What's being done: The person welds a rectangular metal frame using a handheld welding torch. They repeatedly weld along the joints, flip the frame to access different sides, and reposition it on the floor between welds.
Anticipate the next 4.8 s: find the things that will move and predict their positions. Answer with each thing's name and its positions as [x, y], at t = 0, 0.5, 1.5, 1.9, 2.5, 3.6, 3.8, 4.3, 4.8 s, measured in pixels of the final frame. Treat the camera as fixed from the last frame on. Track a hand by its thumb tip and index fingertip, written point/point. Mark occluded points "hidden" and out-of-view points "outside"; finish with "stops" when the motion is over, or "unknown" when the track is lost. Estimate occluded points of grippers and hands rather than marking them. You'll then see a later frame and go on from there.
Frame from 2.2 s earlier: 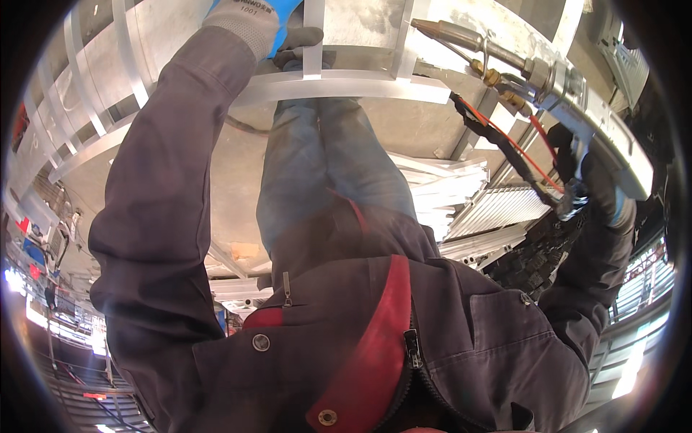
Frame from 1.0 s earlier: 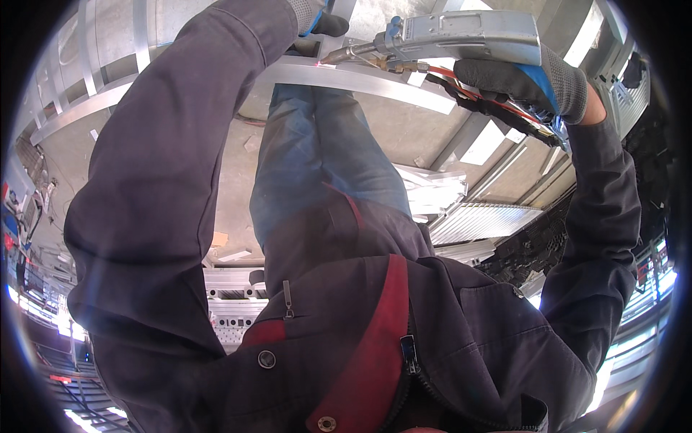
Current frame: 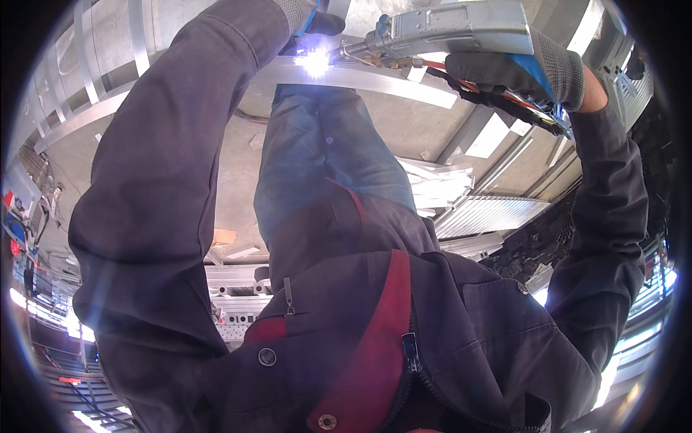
handheld welding torch: [443, 30] [453, 38] [547, 137] [561, 174] [603, 155] [521, 94] stops
rectangular metal frame with bars: [137, 43] [138, 41] [143, 0] hidden hidden [282, 60] [284, 61] [283, 63] [283, 67]
left hand: [336, 23]/outside [327, 19]/outside [330, 22]/outside [307, 77]/[315, 56] [291, 79]/[315, 73] [323, 61]/[318, 61] stops
right hand: [491, 71]/[469, 52] [497, 76]/[479, 60] [542, 181]/[536, 169] [537, 199]/[533, 190] [546, 159]/[534, 148] [524, 116]/[519, 114] [523, 116]/[518, 111] [528, 111]/[524, 110] [526, 113]/[510, 96]

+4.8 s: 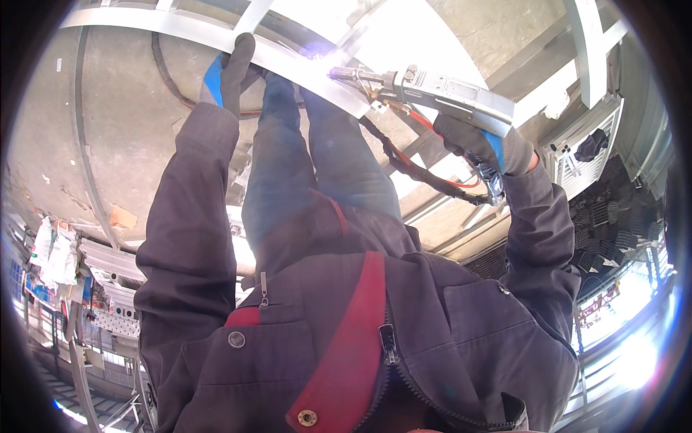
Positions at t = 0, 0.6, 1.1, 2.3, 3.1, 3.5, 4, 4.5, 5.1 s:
handheld welding torch: [443, 95] [448, 99] [451, 104] [575, 226] [529, 150] [535, 156] [565, 192] stops
left hand: [245, 36]/[248, 45] [244, 35]/[247, 43] [244, 34]/[245, 42] [218, 30]/[222, 45] [195, 114]/[197, 116] [196, 103]/[201, 106] [144, 48]/[141, 44] [149, 18]/[146, 13] [107, 53]/outside
right hand: [444, 129]/[430, 112] [452, 128]/[448, 129] [450, 132]/[449, 135] [520, 199]/[501, 179] [507, 128]/[500, 125] [496, 127]/[487, 124] [455, 85]/[451, 80] outside outside

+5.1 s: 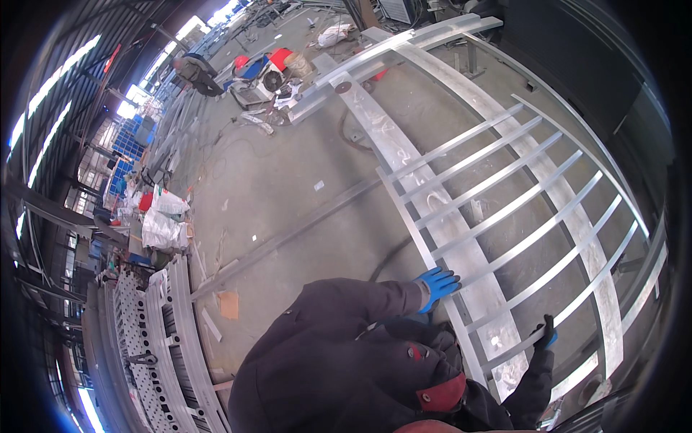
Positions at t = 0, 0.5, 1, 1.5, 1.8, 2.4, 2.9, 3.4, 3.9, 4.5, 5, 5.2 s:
rectangular metal frame with bars: [524, 206] [553, 218] [558, 136] [464, 79] [455, 80] [525, 173] [531, 225] [514, 240] [505, 242] stops
left hand: [433, 301]/[457, 283] [470, 319]/[489, 286] [479, 219]/[476, 179] [393, 71]/[381, 41] [382, 77]/[392, 71] [365, 109]/[376, 121] [401, 186]/[413, 193] [402, 222]/[406, 232] [379, 278]/[382, 274] [396, 303]/[390, 301] [394, 329]/[387, 325] [393, 330]/[385, 327]
right hand: [549, 316]/[544, 317] [616, 273]/[604, 257] [602, 201]/[589, 179] [462, 192]/[456, 190] [456, 123]/[438, 127] [485, 189]/[478, 196] [484, 247]/[483, 252] [464, 285]/[470, 288] [444, 385]/[436, 387] [529, 430]/[524, 432] [538, 420]/[533, 422] [537, 427]/[532, 428]

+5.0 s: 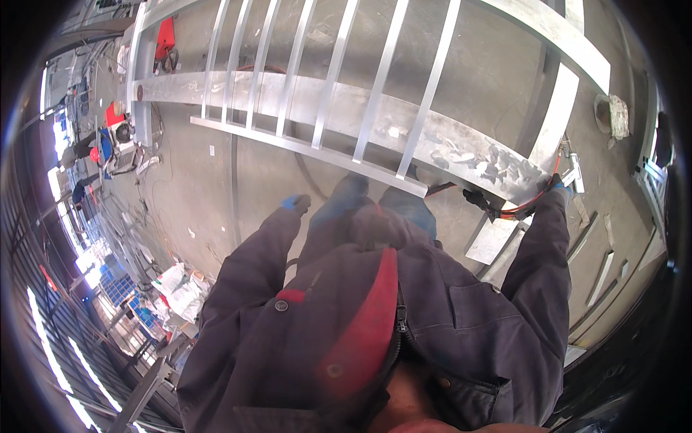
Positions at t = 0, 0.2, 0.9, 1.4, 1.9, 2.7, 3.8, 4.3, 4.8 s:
handheld welding torch: [571, 171] [580, 182] [410, 182] [151, 160] [129, 108] [148, 106] [163, 107] stops
rectangular metal frame with bars: [297, 49] [297, 49] [297, 49] [297, 49] [297, 49] [280, 21] [284, 20] [281, 22] [281, 25]
left hand: [308, 197]/[306, 197] [310, 198]/[308, 200] [308, 179]/[311, 178] [271, 175]/[277, 171] [267, 156]/[272, 150] [248, 129]/[252, 125] [246, 128]/[257, 128] [242, 127]/[253, 128] [243, 131]/[249, 128]
right hand: [555, 173]/[553, 179] [561, 183]/[557, 187] [444, 213]/[450, 186] [239, 169]/[273, 146] [167, 87]/[196, 98] [184, 95]/[197, 98] [196, 98]/[205, 100] stops

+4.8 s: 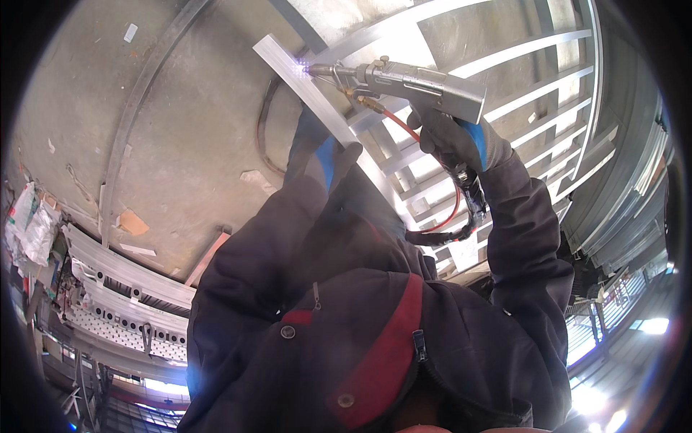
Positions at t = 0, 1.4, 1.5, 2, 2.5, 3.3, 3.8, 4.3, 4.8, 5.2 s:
handheld welding torch: [413, 84] [447, 123] [455, 132] [450, 159] [443, 154] [438, 152] [438, 151] [438, 155] [456, 162] [454, 167]
rectangular metal frame with bars: [508, 106] [510, 108] [509, 109] [511, 149] [504, 150] [505, 150] [504, 150] [504, 150] [508, 149] [497, 147]
right hand: [426, 115]/[414, 111] [460, 156]/[442, 150] [467, 166]/[448, 160] [460, 186]/[447, 183] [449, 178]/[436, 176] [445, 173]/[436, 174] [444, 176]/[437, 173] [445, 181]/[437, 173] [462, 190]/[448, 186] [467, 199]/[446, 190]

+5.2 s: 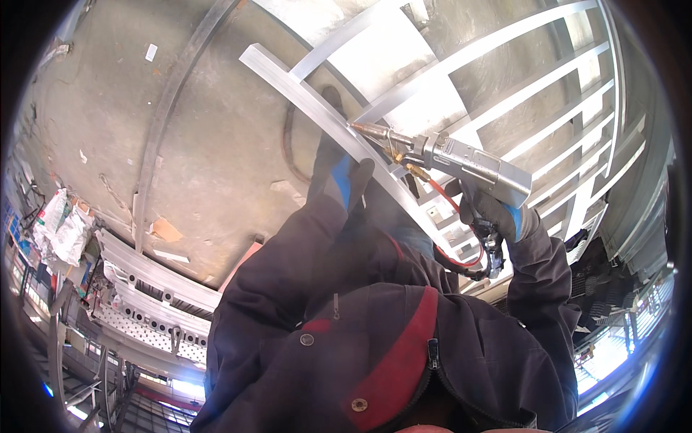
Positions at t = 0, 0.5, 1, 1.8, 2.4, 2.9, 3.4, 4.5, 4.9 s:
handheld welding torch: [463, 162] [477, 164] [526, 219] [534, 263] [476, 180] [473, 179] [472, 179] [476, 183] [476, 184]
rectangular metal frame with bars: [519, 141] [526, 146] [515, 161] [521, 179] [525, 132] [518, 132] stops
left hand: [369, 166]/[363, 150] [367, 164]/[362, 145] [374, 171]/[372, 156] [367, 140]/[365, 131] [396, 182]/[393, 167] stops
right hand: [477, 198]/[457, 190] [478, 202]/[459, 180] [527, 252]/[503, 235] [524, 290]/[513, 277] [475, 217]/[472, 207] [477, 206]/[470, 199] [476, 208]/[471, 205] [473, 215]/[470, 209] [474, 218]/[470, 211]

